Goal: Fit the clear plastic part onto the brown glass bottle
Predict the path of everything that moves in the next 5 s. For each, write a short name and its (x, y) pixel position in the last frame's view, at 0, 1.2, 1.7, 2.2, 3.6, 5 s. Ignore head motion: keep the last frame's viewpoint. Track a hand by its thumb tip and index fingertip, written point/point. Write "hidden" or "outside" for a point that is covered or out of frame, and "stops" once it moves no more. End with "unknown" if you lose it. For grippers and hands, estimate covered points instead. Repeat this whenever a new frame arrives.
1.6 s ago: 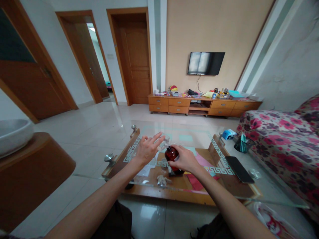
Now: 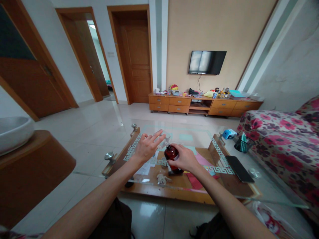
small clear plastic bottle: (163, 139) (164, 139) (164, 138) (163, 138) (163, 138) (159, 144)
left hand: (156, 143)/(165, 136) (156, 143)/(167, 136) (157, 144)/(167, 136) (157, 143)/(167, 137) (157, 143)/(168, 139) (161, 149)/(160, 137)

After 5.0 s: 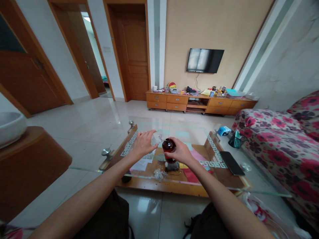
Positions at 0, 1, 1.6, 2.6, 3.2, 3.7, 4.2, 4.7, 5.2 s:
brown glass bottle: (169, 148) (168, 139) stops
small clear plastic bottle: (156, 139) (147, 144) (143, 144) (145, 146) (146, 147) (162, 154) (163, 154) (164, 152) (169, 166)
white spray pump with tube: hidden hidden hidden hidden (184, 141) (170, 137) (167, 141) (169, 141) (171, 160)
left hand: (158, 143)/(157, 132) (145, 155)/(147, 145) (146, 152)/(145, 140) (145, 153)/(147, 140) (145, 154)/(145, 143) (161, 159)/(160, 149) (164, 160)/(162, 150) (165, 158)/(163, 148) (170, 174)/(168, 160)
right hand: (167, 153)/(169, 139) (167, 141)/(171, 131) (191, 154)/(191, 149) (175, 166)/(176, 165) (184, 142)/(184, 141) (171, 141)/(171, 139) (168, 144)/(168, 143) (170, 145)/(170, 143) (174, 165)/(170, 160)

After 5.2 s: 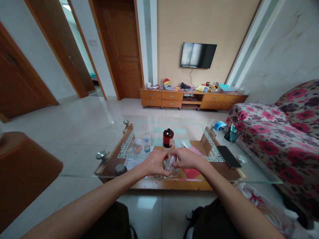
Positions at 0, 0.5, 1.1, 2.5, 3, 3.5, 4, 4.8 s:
small clear plastic bottle: (169, 166) (168, 152) (164, 165) (148, 143) (151, 143) (151, 142) (152, 141) (134, 142)
white spray pump with tube: (172, 159) (168, 144) (164, 159) (151, 140) (154, 139) (152, 138) (153, 137) (136, 138)
small clear plastic cap: hidden hidden hidden hidden (184, 143) (182, 142) (184, 128) (148, 123)
left hand: (172, 174)/(169, 160) (168, 155)/(165, 145) (163, 170)/(161, 159) (147, 149)/(146, 137) (155, 144)/(153, 136) (154, 147)/(151, 131) (155, 144)/(152, 130) (138, 148)/(136, 138)
right hand: (176, 165)/(170, 160) (170, 148)/(169, 146) (166, 163)/(164, 157) (183, 137)/(182, 134) (187, 143)/(188, 141) (181, 143)/(185, 142) (184, 127)/(185, 127) (149, 124)/(151, 118)

